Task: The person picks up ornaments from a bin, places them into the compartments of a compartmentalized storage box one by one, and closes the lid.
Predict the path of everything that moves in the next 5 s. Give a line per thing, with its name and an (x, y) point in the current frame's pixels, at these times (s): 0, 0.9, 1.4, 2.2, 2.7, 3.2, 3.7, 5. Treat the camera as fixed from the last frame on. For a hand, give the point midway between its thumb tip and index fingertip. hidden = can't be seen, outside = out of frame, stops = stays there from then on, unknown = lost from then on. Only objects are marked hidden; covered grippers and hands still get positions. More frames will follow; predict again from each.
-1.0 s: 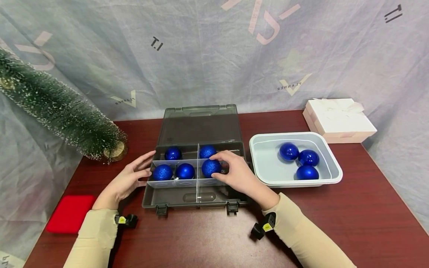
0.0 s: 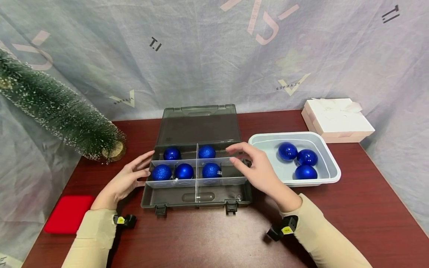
glossy blue ball ornament: (287, 152) (287, 152) (288, 152) (286, 153) (282, 150) (277, 146) (263, 144) (232, 166)
right hand: (231, 155) (292, 135) (290, 143) (287, 151) (282, 150) (279, 145) (266, 144) (233, 166)

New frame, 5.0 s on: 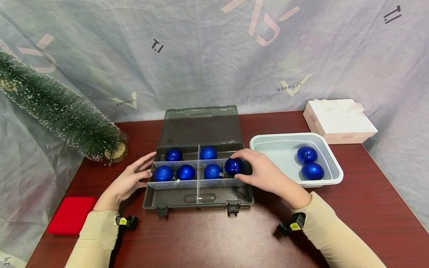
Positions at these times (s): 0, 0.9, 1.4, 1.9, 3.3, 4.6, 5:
glossy blue ball ornament: (307, 155) (307, 155) (307, 155) (307, 155) (300, 157) (266, 143) (230, 157)
right hand: (235, 167) (235, 168) (242, 157) (271, 142) (299, 151) (270, 139) (234, 154)

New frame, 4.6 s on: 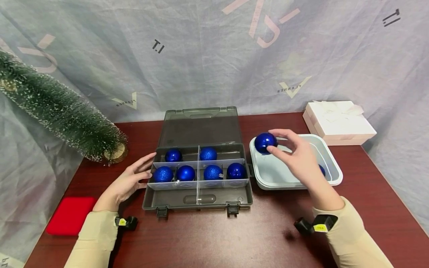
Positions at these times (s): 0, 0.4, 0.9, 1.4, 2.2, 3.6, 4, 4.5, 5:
glossy blue ball ornament: (266, 144) (231, 158) (196, 173) (179, 187) (176, 194) stops
right hand: (271, 140) (234, 155) (199, 171) (181, 185) (176, 193) (247, 153) (274, 146) (304, 145) (309, 154)

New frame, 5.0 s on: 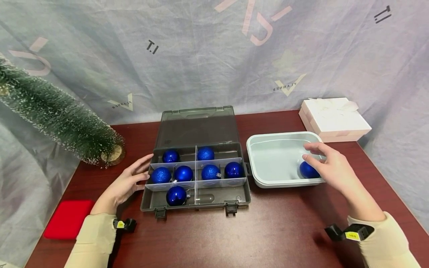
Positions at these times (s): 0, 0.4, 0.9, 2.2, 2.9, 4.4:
matte blue ball ornament: (309, 170) (307, 170) (295, 172) (274, 154) (235, 172) (219, 194)
right hand: (306, 151) (300, 157) (294, 165) (277, 151) (238, 169) (220, 189)

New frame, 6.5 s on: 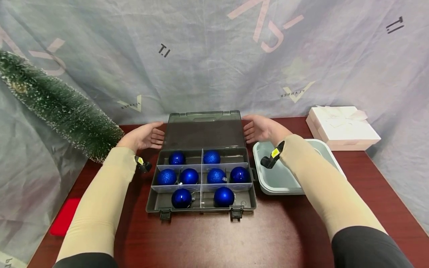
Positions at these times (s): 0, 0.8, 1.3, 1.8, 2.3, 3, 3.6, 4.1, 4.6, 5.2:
translucent gray storage box lid: (204, 130) (203, 120) (204, 119) (205, 117) (204, 119) (203, 126) (203, 140) (203, 152) (206, 165) (206, 174)
left hand: (165, 129) (163, 121) (165, 122) (163, 119) (157, 120) (152, 126) (150, 144) (150, 159) (150, 174) (157, 191)
right hand: (246, 124) (246, 117) (247, 117) (251, 115) (257, 113) (260, 118) (265, 135) (261, 151) (265, 174) (263, 191)

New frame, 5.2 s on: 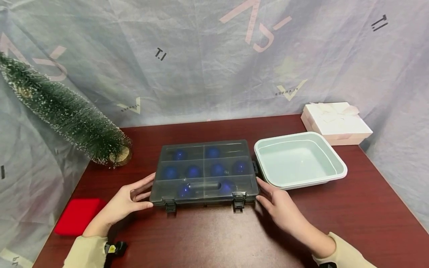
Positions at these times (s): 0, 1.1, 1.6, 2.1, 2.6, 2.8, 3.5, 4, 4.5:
left hand: (157, 189) (157, 189) (215, 198) (234, 207) stops
right hand: (259, 186) (258, 186) (257, 187) (257, 187) (260, 196) (255, 205) (242, 206) (240, 205) (237, 195)

